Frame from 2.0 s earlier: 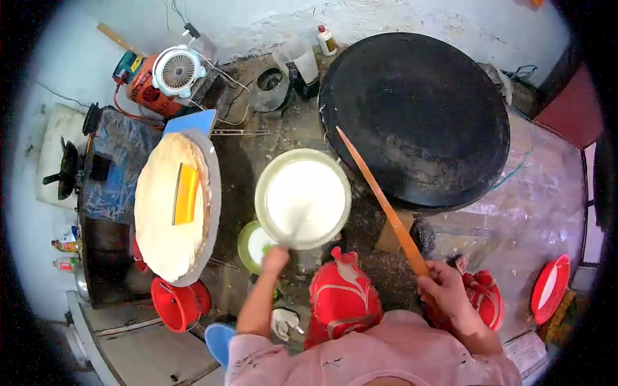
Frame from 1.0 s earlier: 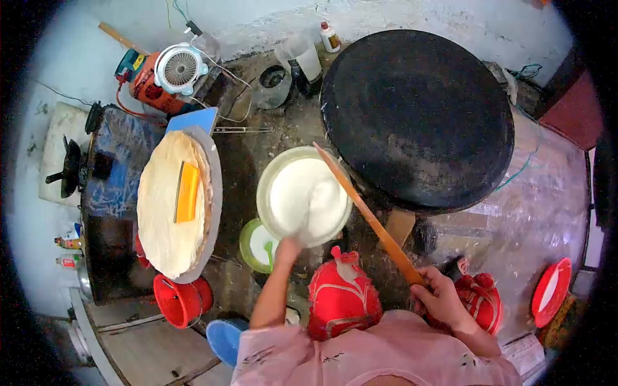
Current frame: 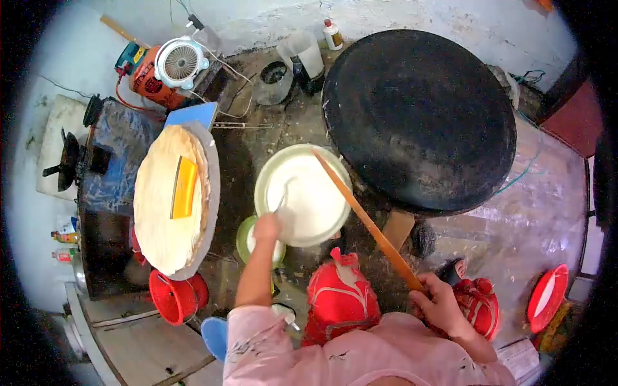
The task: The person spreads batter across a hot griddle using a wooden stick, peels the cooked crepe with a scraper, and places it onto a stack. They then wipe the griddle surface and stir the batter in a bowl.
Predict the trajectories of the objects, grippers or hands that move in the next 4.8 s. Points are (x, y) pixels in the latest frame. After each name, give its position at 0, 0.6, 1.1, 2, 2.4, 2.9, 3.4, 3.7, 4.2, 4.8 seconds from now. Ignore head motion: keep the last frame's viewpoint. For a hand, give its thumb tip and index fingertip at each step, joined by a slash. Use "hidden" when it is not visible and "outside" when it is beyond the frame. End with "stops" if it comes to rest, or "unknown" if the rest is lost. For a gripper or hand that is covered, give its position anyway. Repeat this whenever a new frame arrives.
metal ladle: (281, 202) (302, 221) (283, 220) (299, 230) (289, 231) (300, 227) (290, 224) (298, 218) (308, 226) (303, 219)
left hand: (279, 221)/(278, 223) (291, 236)/(290, 234) (280, 236)/(278, 235) (289, 256)/(289, 252) (287, 254)/(287, 256) (287, 249)/(286, 251) (283, 247)/(292, 246) (289, 246)/(288, 246) (303, 248)/(306, 250) (296, 247)/(293, 248)

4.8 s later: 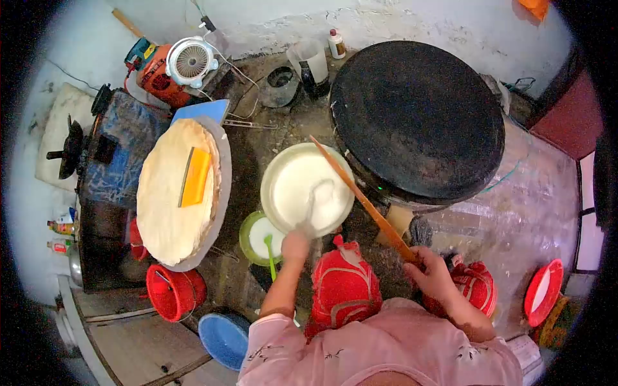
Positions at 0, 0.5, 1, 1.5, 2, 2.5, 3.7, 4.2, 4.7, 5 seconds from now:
long wooden spreading stick: (365, 202) (369, 199) (368, 191) (401, 201) (408, 198) (426, 170) (415, 137) (400, 146) (389, 116) (388, 106)
metal ladle: (310, 209) (319, 220) (272, 226) (299, 216) (275, 217) (291, 98) (360, 129) (347, 77) (322, 101) (296, 174)
left hand: (303, 236)/(300, 237) (314, 236)/(318, 241) (264, 253)/(279, 251) (291, 234)/(301, 234) (267, 241)/(281, 242) (278, 127)/(300, 127) (367, 155)/(366, 147) (341, 96)/(358, 89) (315, 135)/(334, 119) (292, 206)/(305, 192)
right hand: (408, 266)/(410, 252) (412, 259)/(410, 252) (423, 258)/(425, 247) (444, 262)/(445, 250) (456, 249)/(456, 233) (467, 222)/(466, 204) (449, 177)/(445, 157) (449, 178)/(438, 161) (424, 148)/(417, 134) (427, 143)/(419, 127)

